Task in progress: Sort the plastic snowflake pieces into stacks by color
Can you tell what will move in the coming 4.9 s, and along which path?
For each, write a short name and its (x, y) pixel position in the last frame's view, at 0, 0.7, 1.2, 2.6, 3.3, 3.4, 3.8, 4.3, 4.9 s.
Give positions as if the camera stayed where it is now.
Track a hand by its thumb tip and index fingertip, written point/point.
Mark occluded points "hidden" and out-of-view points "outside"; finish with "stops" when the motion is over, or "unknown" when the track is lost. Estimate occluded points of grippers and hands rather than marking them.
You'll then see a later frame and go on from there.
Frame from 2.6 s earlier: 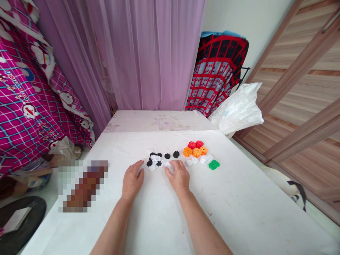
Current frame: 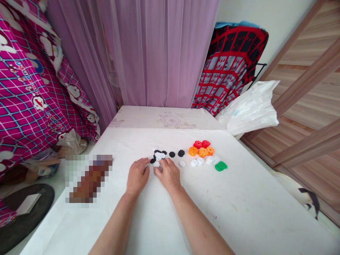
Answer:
white snowflake piece: (157, 164) (176, 162) (183, 163) stops
right hand: (157, 167)/(159, 164) (176, 164)/(178, 162) (183, 165)/(185, 165) (183, 165)/(183, 163) (162, 159)/(163, 153) (160, 160)/(161, 154) (158, 161)/(160, 157) stops

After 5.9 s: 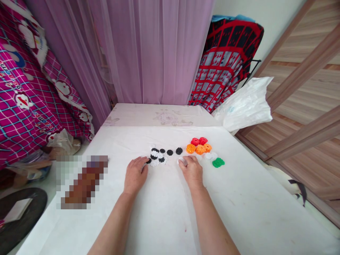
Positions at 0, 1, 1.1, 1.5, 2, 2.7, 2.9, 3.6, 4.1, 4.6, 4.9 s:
black snowflake piece: (161, 160) (161, 160) (161, 160) (162, 160) (163, 159) (160, 167) (160, 167) (161, 167) (173, 150) (173, 150) hidden
right hand: (181, 161)/(182, 158) (178, 160)/(178, 156) (175, 162)/(173, 159) (161, 162)/(164, 157) (163, 161)/(164, 158) (165, 166)/(163, 168) (165, 166)/(163, 165) (161, 170)/(162, 168) (172, 152)/(173, 150) (171, 152)/(171, 149) (170, 150)/(168, 149)

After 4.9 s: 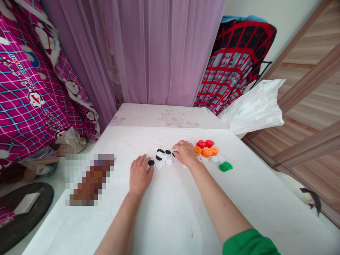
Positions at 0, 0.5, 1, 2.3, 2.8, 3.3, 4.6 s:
black snowflake piece: (168, 152) (169, 150) (174, 146) (184, 153) hidden hidden hidden
black snowflake piece: (151, 163) (151, 163) (151, 163) (151, 162) (174, 148) (178, 151) (185, 152)
left hand: (150, 165)/(150, 159) (150, 166)/(150, 159) (150, 165)/(150, 159) (136, 159)/(137, 152) stops
right hand: (176, 152)/(173, 150) (170, 154)/(167, 151) (176, 149)/(171, 144) (149, 167)/(152, 162) (175, 151)/(174, 148) (178, 154)/(176, 151) (169, 169)/(170, 166)

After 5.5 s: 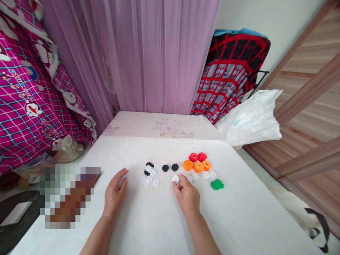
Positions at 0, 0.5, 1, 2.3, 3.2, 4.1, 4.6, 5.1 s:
white snowflake piece: (156, 183) (156, 183) (156, 181) (176, 178) hidden hidden hidden hidden
white snowflake piece: hidden hidden hidden hidden hidden (169, 174) (176, 177) (176, 178)
left hand: (125, 178)/(127, 172) (126, 178)/(129, 172) (127, 179)/(131, 173) (128, 180)/(132, 174) stops
right hand: (177, 183)/(177, 178) (176, 183)/(177, 180) (157, 185)/(158, 182) (178, 185)/(180, 182) (169, 182)/(167, 178) (168, 176)/(168, 169) (178, 181)/(179, 171) (176, 181)/(173, 175)

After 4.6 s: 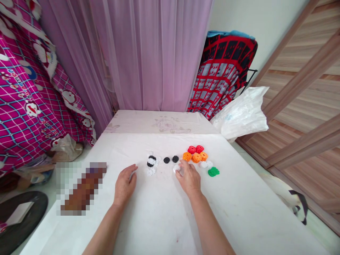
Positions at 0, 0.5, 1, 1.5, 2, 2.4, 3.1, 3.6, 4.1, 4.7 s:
white snowflake piece: hidden hidden (154, 162) (151, 161) (161, 166) (165, 169) hidden hidden hidden hidden
white snowflake piece: hidden hidden hidden hidden (153, 163) (153, 163) (152, 162) (167, 162) (166, 170) (166, 170)
right hand: (179, 171)/(179, 162) (177, 171)/(174, 166) (155, 165)/(154, 161) (151, 163)/(150, 159) (162, 169)/(161, 162) (167, 172)/(166, 168) (153, 165)/(154, 160) (169, 165)/(169, 158) (168, 173)/(166, 168) (167, 171)/(166, 171)

